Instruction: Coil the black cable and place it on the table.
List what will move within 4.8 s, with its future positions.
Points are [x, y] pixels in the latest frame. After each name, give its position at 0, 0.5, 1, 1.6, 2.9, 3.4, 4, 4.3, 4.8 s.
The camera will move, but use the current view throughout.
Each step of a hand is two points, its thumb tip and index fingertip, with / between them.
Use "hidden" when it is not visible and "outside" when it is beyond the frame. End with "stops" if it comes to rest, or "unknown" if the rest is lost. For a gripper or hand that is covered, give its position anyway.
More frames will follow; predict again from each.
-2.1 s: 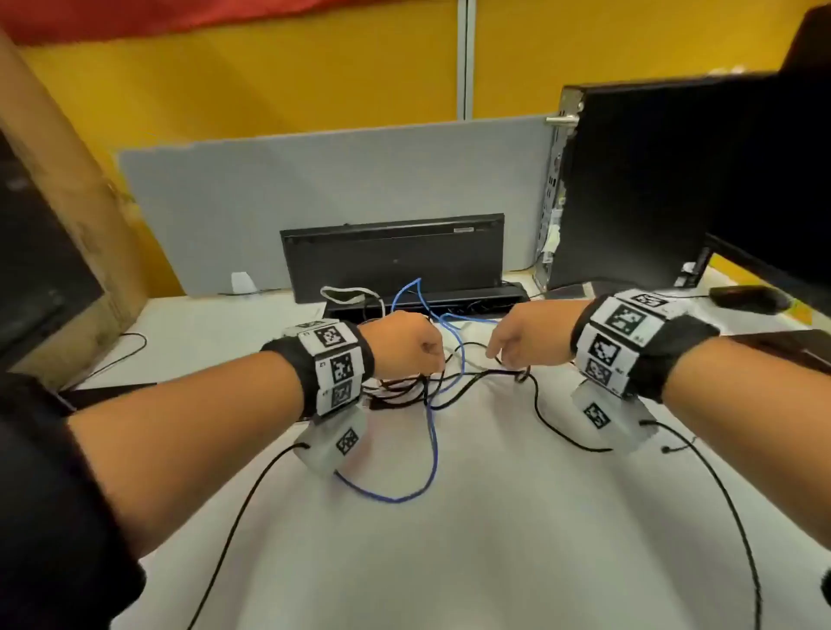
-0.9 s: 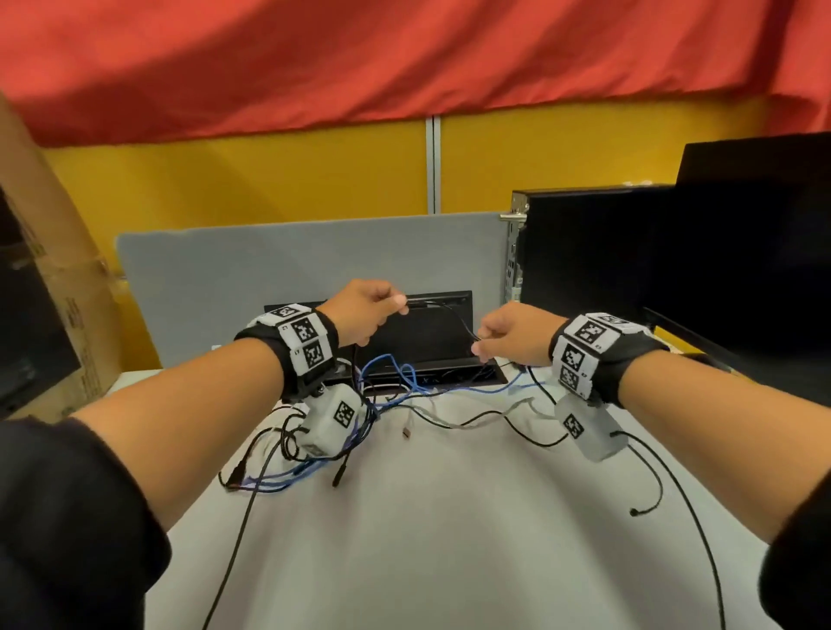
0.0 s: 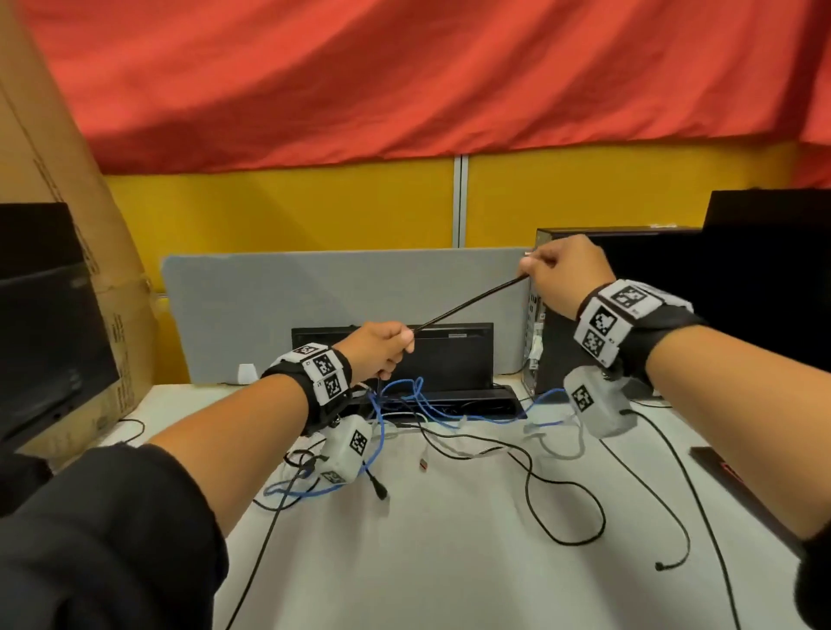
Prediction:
thick black cable: [470, 301] [456, 275] [445, 313] [476, 280] [445, 300] [459, 317] [476, 328] [443, 367] [418, 348]
left hand: [409, 333]/[411, 353] [394, 313]/[402, 327] [427, 312]/[428, 331] [382, 299]/[384, 318] [394, 334]/[391, 352] [363, 328]/[384, 332] [438, 334]/[460, 340] [420, 323]/[435, 293] [418, 369]/[455, 348]
right hand: [526, 255]/[523, 270] [538, 337]/[525, 332] [460, 299]/[460, 306] [585, 261]/[578, 273] [492, 272]/[490, 287] [516, 299]/[512, 310] [521, 360]/[510, 371] [456, 402]/[469, 436] [427, 351]/[450, 385]

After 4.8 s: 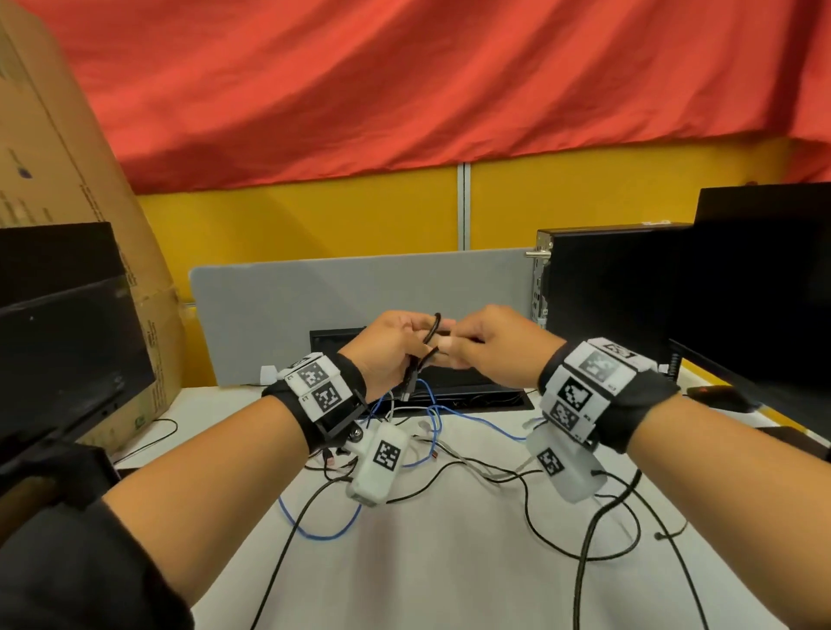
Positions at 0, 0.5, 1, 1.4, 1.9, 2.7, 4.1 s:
thick black cable: [430, 338] [428, 345] [435, 369] [415, 349] [414, 350] [418, 344] [422, 344]
left hand: [431, 357]/[463, 337] [429, 332]/[448, 347] [429, 346]/[441, 352] [407, 306]/[431, 306] [425, 336]/[440, 326] [409, 310]/[437, 318] [421, 306]/[437, 355]
right hand: [438, 340]/[460, 369] [431, 314]/[445, 337] [450, 330]/[452, 356] [448, 387]/[439, 394] [430, 360]/[438, 381] [451, 357]/[440, 369] [437, 330]/[414, 302]

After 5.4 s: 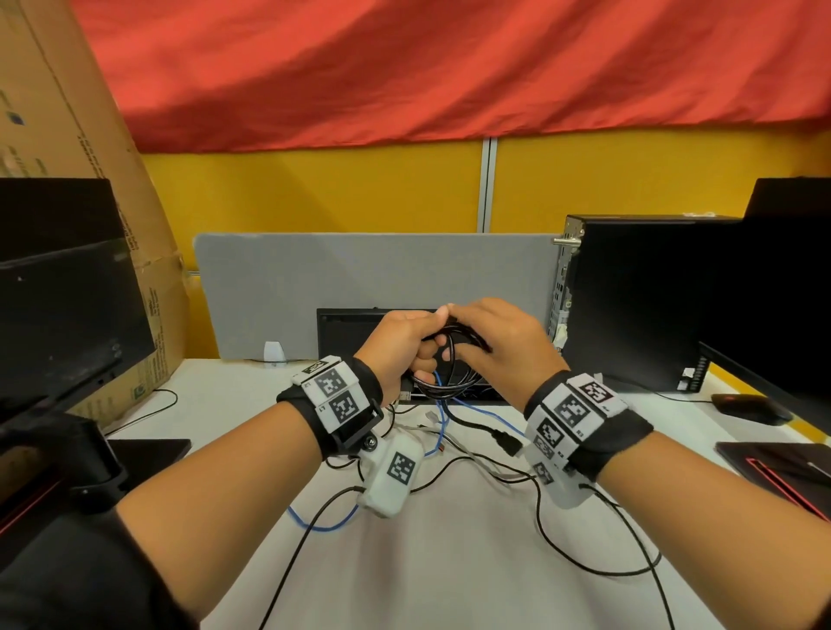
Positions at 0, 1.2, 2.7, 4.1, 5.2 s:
thick black cable: [451, 360] [444, 351] [456, 347] [446, 333] [456, 323]
left hand: [445, 310]/[441, 340] [431, 313]/[431, 336] [442, 318]/[450, 333] [430, 357]/[444, 323] [444, 331]/[450, 315]
right hand: [454, 345]/[443, 312] [476, 310]/[474, 309] [448, 354]/[446, 344] [489, 314]/[477, 317] [464, 335]/[465, 333]

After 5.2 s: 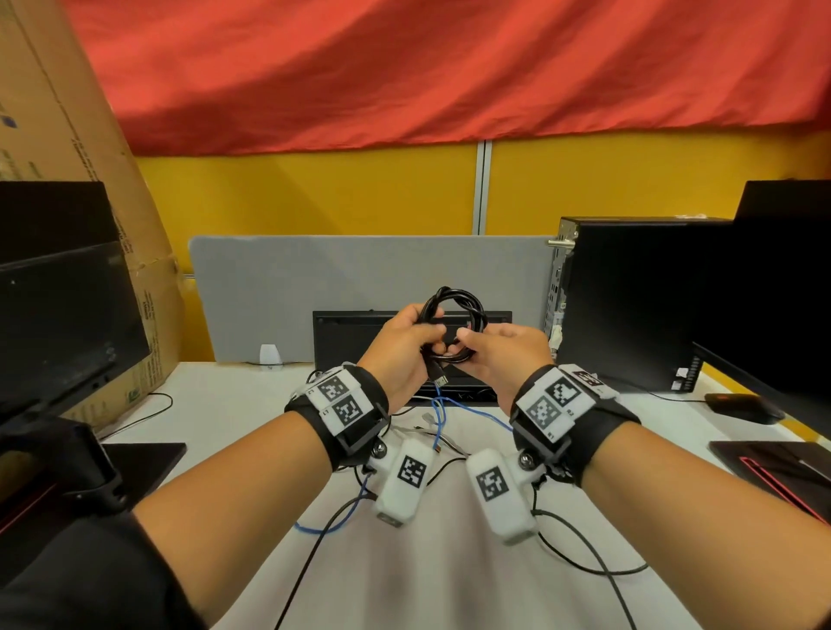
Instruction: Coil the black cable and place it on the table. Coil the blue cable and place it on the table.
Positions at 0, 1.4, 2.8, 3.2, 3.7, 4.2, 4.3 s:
thick black cable: [452, 325] [388, 371] [316, 551] stops
blue network cable: [439, 422] [439, 422] [365, 447] [403, 321] [465, 272] [469, 238] [462, 244]
left hand: [440, 333]/[445, 317] [366, 362]/[371, 355] [363, 436]/[352, 448] [369, 326]/[369, 348] [387, 269]/[385, 283] [463, 232]/[459, 245] [460, 240]/[453, 255]
right hand: [460, 336]/[461, 334] [392, 400]/[397, 371] [371, 453]/[372, 452] [437, 303]/[441, 314] [549, 272]/[548, 285] [464, 242]/[460, 238] [464, 234]/[463, 245]

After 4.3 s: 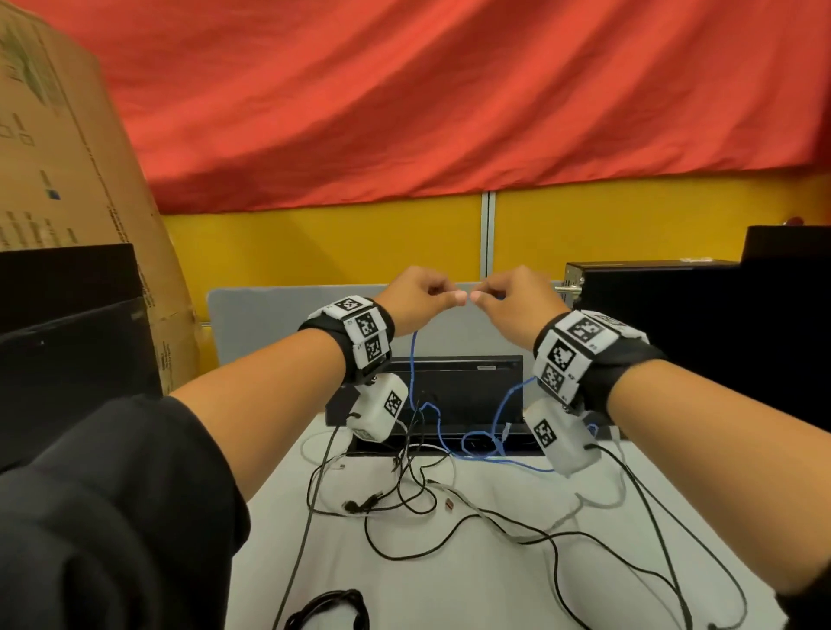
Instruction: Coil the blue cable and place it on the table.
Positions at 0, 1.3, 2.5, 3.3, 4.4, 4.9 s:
blue network cable: [469, 299] [455, 319] [440, 329] [444, 361] [475, 363] [438, 379]
left hand: [467, 293]/[460, 307] [445, 319]/[443, 332] [350, 317]/[351, 327] [393, 292]/[418, 293] [457, 341]/[492, 359] [419, 322]/[435, 317]
right hand: [470, 289]/[470, 298] [466, 313]/[465, 315] [514, 328]/[513, 339] [500, 412]/[498, 434] [478, 325]/[478, 355] [468, 439]/[460, 442]

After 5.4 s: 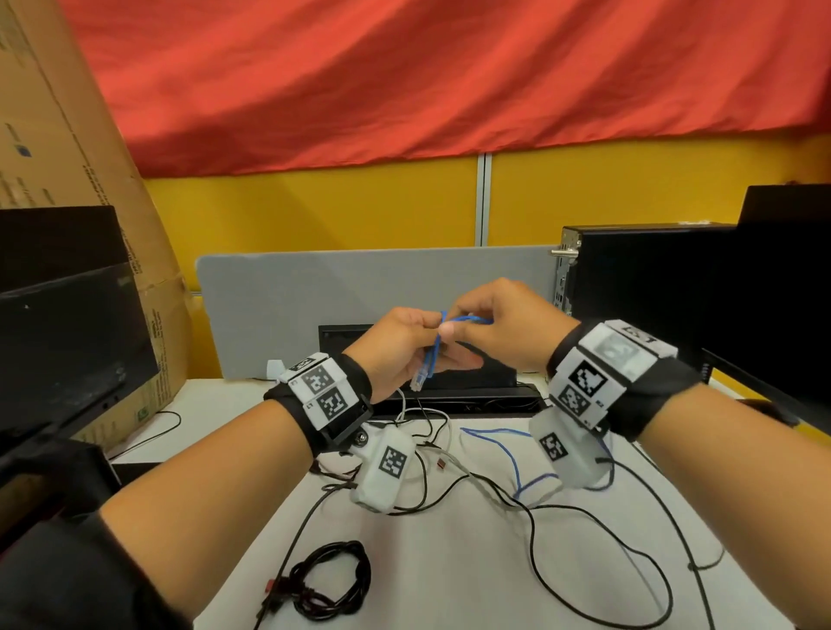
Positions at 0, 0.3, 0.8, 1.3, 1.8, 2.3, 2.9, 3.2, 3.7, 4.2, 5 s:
blue network cable: [439, 338] [453, 332] [454, 321] [395, 329] [439, 341] [414, 317] [440, 355] [446, 345] [429, 305] [418, 331] [415, 305]
left hand: [446, 335]/[469, 337] [448, 309]/[479, 330] [444, 298]/[480, 309] [396, 292]/[408, 291] [450, 313]/[479, 334] [413, 282]/[417, 281] [456, 339]/[473, 346] [444, 323]/[481, 337] [412, 298]/[455, 284] [417, 338]/[428, 326] [405, 305]/[435, 282]
right hand: [436, 327]/[445, 340] [461, 293]/[459, 312] [468, 340]/[475, 330] [433, 378]/[424, 385] [457, 296]/[447, 291] [451, 366]/[454, 389] [455, 322]/[440, 314] [469, 307]/[445, 301] [480, 328]/[484, 343] [440, 361]/[446, 362] [470, 353]/[457, 357]

